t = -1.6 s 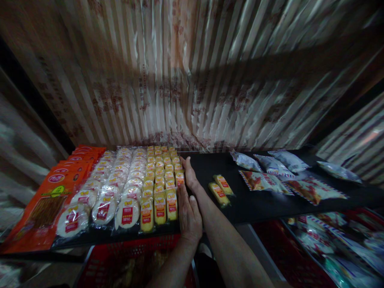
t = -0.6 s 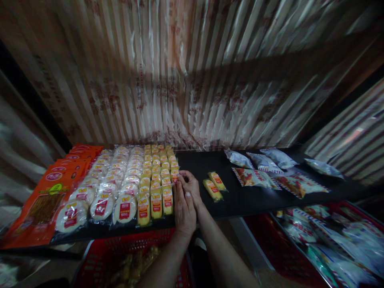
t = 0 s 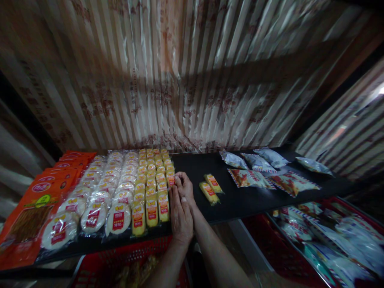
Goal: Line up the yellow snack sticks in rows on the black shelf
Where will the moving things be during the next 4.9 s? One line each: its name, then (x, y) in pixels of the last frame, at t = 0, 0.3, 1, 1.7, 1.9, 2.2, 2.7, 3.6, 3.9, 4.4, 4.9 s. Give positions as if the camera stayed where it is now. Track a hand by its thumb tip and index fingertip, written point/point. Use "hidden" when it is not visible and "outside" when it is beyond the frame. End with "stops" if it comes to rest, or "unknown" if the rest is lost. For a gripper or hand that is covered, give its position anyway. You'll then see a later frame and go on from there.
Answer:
right hand: (176, 176)/(176, 179) (176, 177)/(175, 179) (184, 175)/(175, 171) (172, 203)/(167, 189) (179, 194)/(171, 183) (184, 167)/(174, 165) (181, 167)/(171, 164) (190, 172)/(178, 172) (182, 171)/(171, 169) (185, 163)/(176, 161) (179, 156)/(169, 155)

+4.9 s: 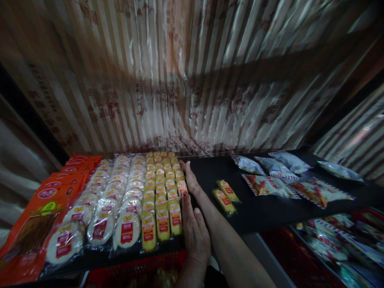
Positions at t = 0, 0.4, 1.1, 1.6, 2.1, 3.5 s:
left hand: (195, 210)/(188, 197) (195, 211)/(188, 196) (197, 212)/(191, 198) (197, 212)/(190, 198) (197, 211)/(190, 197) (207, 226)/(211, 219)
right hand: (189, 161)/(178, 160) (188, 162)/(178, 160) (204, 180)/(189, 178) (207, 189)/(189, 185) (197, 191)/(185, 185) (208, 200)/(194, 196)

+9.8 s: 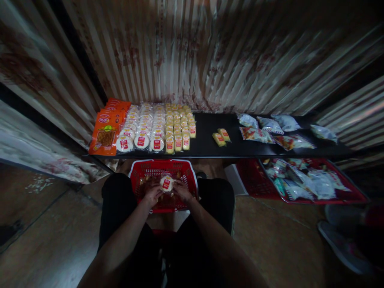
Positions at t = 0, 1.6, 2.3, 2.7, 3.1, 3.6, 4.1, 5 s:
round white rice cracker packet: (167, 183) (161, 184) (153, 164) (145, 152) (142, 147) (141, 144) stops
right hand: (172, 184)/(172, 183) (165, 186)/(163, 184) (159, 169)/(157, 165) (152, 156)/(151, 151) (149, 149)/(147, 147) (149, 152)/(147, 144) (153, 154)/(149, 147) (150, 155)/(150, 144)

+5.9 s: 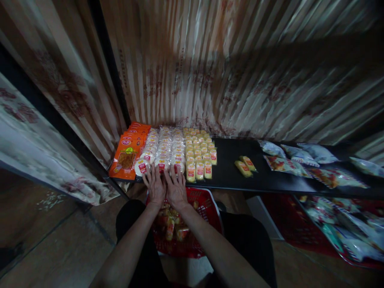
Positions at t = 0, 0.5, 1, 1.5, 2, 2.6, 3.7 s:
round white rice cracker packet: (142, 167) (142, 167) (145, 164) (146, 163) (146, 162) hidden (147, 161)
left hand: (162, 177)/(158, 166) (152, 175)/(146, 166) (145, 173)/(148, 164) (156, 173)/(150, 162) (157, 173)/(154, 162) unknown

